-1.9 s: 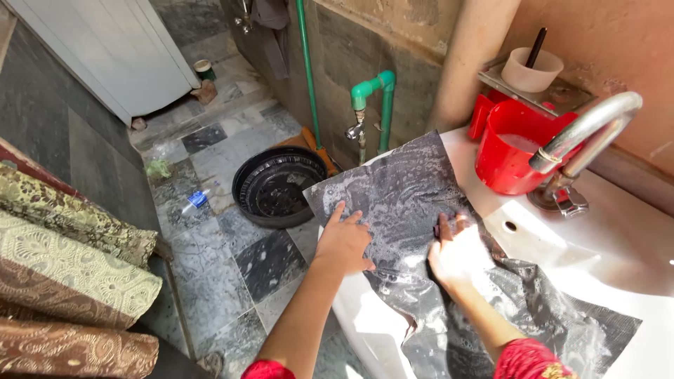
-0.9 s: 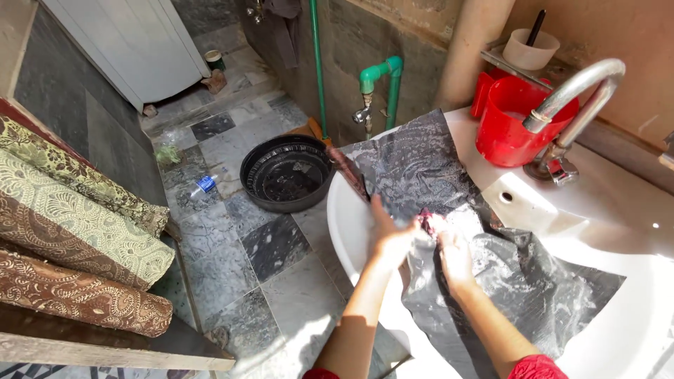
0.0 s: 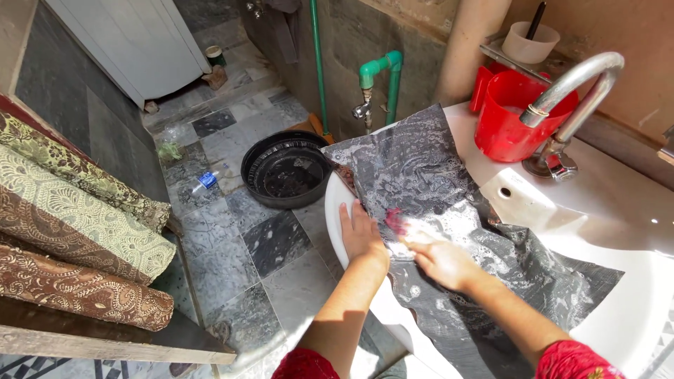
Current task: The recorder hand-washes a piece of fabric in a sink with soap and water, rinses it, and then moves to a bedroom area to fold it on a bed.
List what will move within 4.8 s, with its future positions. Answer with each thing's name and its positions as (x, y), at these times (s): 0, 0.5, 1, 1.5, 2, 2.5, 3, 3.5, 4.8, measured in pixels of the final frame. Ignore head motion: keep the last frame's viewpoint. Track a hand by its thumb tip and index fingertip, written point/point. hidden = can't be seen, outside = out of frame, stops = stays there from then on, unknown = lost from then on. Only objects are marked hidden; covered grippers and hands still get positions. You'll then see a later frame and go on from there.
small pink scrubbing rag: (398, 224) (421, 221) (490, 229) (463, 276) (420, 274) (480, 277) (538, 284) (518, 266) (464, 273)
left hand: (375, 245)/(369, 219) (406, 254)/(410, 229) (422, 284)/(413, 243) (399, 264)/(406, 241) (399, 278)/(402, 259) (442, 309)/(438, 279) (449, 313)/(437, 280) (448, 308)/(449, 279) (469, 317)/(437, 262)
right hand: (419, 255)/(407, 241) (416, 242)/(425, 210) (491, 253)/(483, 230) (499, 306)/(470, 293) (422, 307)/(415, 280) (457, 314)/(469, 285) (526, 323)/(536, 285) (524, 303)/(514, 269) (474, 307)/(472, 283)

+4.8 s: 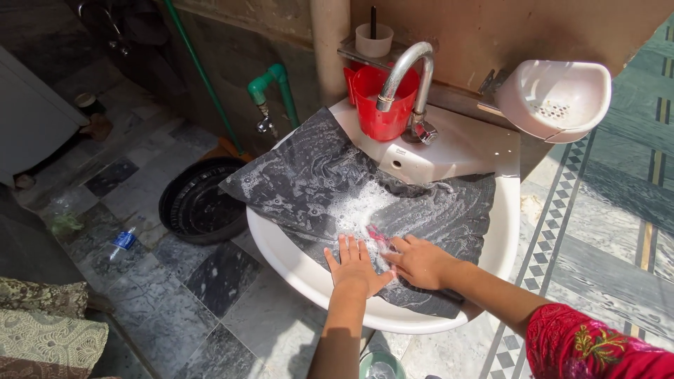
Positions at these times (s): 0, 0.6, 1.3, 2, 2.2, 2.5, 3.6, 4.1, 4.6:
dark grey fabric sheet: (363, 208) (364, 209) (364, 212) (362, 210) (363, 206) (362, 206) (368, 218) (382, 204) (373, 197)
small pink scrubbing rag: (379, 240) (417, 232) (447, 216) (444, 239) (435, 227) (389, 266) (373, 202) (319, 222) (330, 176)
left hand: (395, 274)/(359, 240) (396, 275)/(361, 242) (393, 275)/(370, 247) (384, 268)/(368, 244) (384, 264)/(368, 240) (381, 266)/(369, 239) (318, 247)/(318, 246) (301, 217)/(298, 216) (292, 213)/(295, 208)
right hand: (394, 265)/(389, 246) (413, 265)/(408, 239) (443, 248)/(443, 226) (475, 227)/(460, 233) (448, 224)/(432, 213) (391, 281)/(379, 269) (382, 224)/(370, 208) (331, 250)/(315, 227) (314, 192)/(322, 166)

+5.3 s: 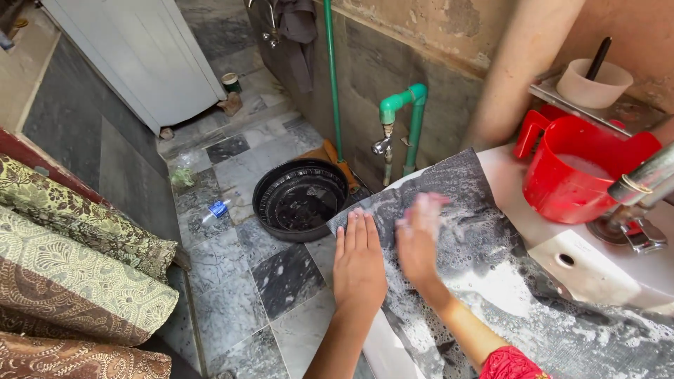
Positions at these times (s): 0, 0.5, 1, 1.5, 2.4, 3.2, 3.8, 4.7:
dark grey fabric sheet: (490, 290) (481, 296) (489, 284) (495, 295) (525, 319) (532, 329) (508, 330) (506, 337)
small pink scrubbing rag: (427, 206) (423, 181) (389, 190) (457, 207) (482, 237) (500, 260) (504, 298) outside
left hand: (373, 261)/(366, 217) (365, 252)/(360, 212) (369, 245)/(360, 209) (362, 249)/(353, 212) (375, 252)/(363, 207) (390, 267)/(383, 228) (403, 322)/(397, 285) (418, 362)/(413, 325)
right hand: (396, 223)/(414, 193) (418, 202)/(410, 176) (377, 227)/(377, 191) (436, 238)/(446, 204) (472, 267)/(466, 240) (454, 287)/(488, 254) (489, 337)/(487, 307) outside

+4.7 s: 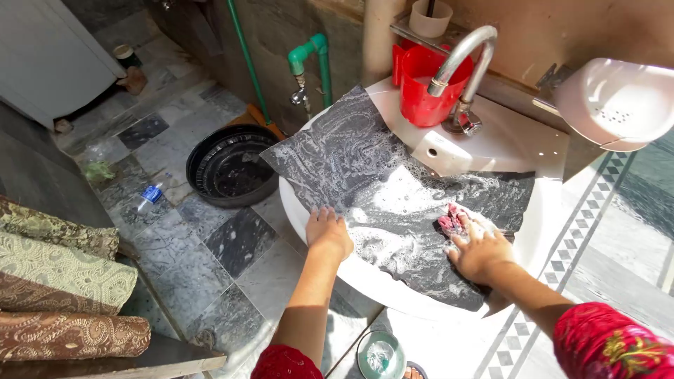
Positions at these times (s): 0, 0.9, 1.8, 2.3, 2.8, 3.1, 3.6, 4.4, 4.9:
small pink scrubbing rag: (453, 221) (421, 237) (410, 171) (436, 191) (470, 199) (481, 203) (502, 195) (439, 221) (376, 160)
left hand: (345, 231)/(341, 212) (346, 237)/(343, 216) (367, 220)/(346, 189) (405, 242)/(396, 208) (405, 250)/(400, 218) (411, 248)/(403, 216) (412, 252)/(405, 218) (401, 241)/(385, 209) (399, 239)/(375, 203)
right hand: (446, 254)/(451, 235) (429, 257)/(424, 247) (416, 197)/(406, 175) (419, 211)/(427, 181) (481, 224)/(451, 207) (467, 236)/(463, 206) (506, 223)/(487, 203) (437, 250)/(426, 226) (379, 181)/(370, 158)

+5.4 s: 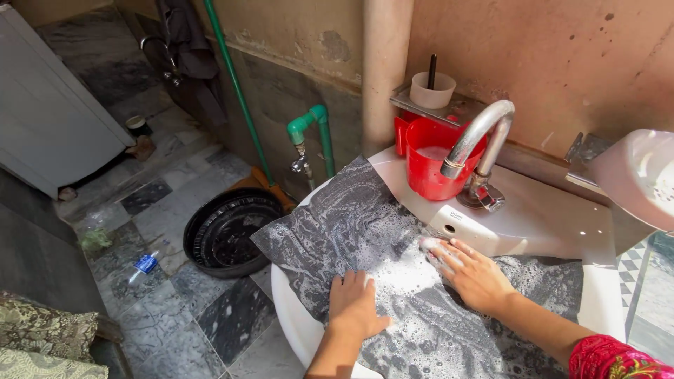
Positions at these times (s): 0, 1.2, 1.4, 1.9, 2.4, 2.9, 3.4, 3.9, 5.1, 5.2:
dark grey fabric sheet: (416, 276) (384, 255) (381, 257) (378, 249) (381, 247) (391, 257) (388, 264) (388, 270) (390, 264) (391, 264)
small pink scrubbing rag: (434, 248) (338, 193) (323, 205) (313, 185) (307, 192) (338, 188) (339, 210) (342, 228) (284, 221) (286, 219)
left hand: (394, 325)/(369, 284) (341, 262)/(319, 227) (341, 264)/(311, 226) (342, 261)/(313, 224) (344, 261)/(313, 223) (346, 260)/(314, 222) (346, 259)/(316, 220) (325, 251)/(315, 218) (293, 240)/(291, 206) (296, 242)/(291, 214)
right hand: (447, 279)/(432, 259) (323, 212)/(329, 186) (322, 221)/(314, 197) (311, 196)/(303, 173) (308, 206)/(293, 193) (330, 200)/(325, 177) (339, 228)/(325, 204) (362, 248)/(328, 224) (292, 254)/(276, 221) (299, 241)/(280, 216)

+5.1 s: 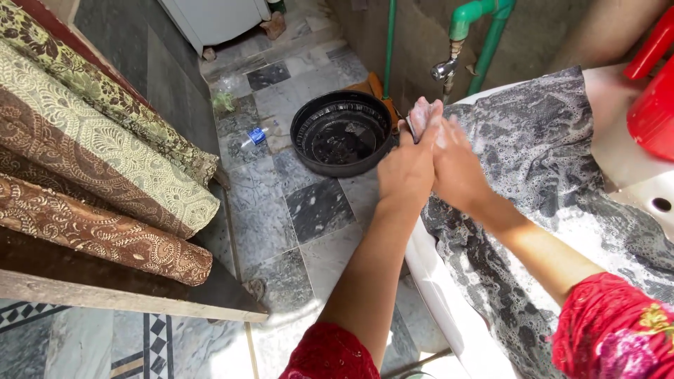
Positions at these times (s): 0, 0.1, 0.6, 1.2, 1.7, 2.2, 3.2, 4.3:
dark grey fabric sheet: (548, 221) (545, 221) (534, 214) (533, 215) (525, 216) (529, 225) (558, 244) (600, 261)
small pink scrubbing rag: (425, 118) (426, 117) (433, 120) (436, 120) (453, 125) (526, 109) (462, 213) (492, 219)
left hand: (422, 148)/(436, 104) (422, 151)/(429, 116) (429, 143)/(415, 111) (424, 149)/(419, 112) (424, 153)/(424, 118) (436, 161)/(433, 145) (428, 169)/(440, 145) (470, 154)/(460, 128)
right hand: (418, 163)/(416, 115) (430, 150)/(421, 111) (437, 155)/(423, 112) (440, 154)/(428, 111) (465, 168)/(442, 120) (525, 155)/(522, 105) (488, 246)/(444, 213) (467, 231)/(477, 221)

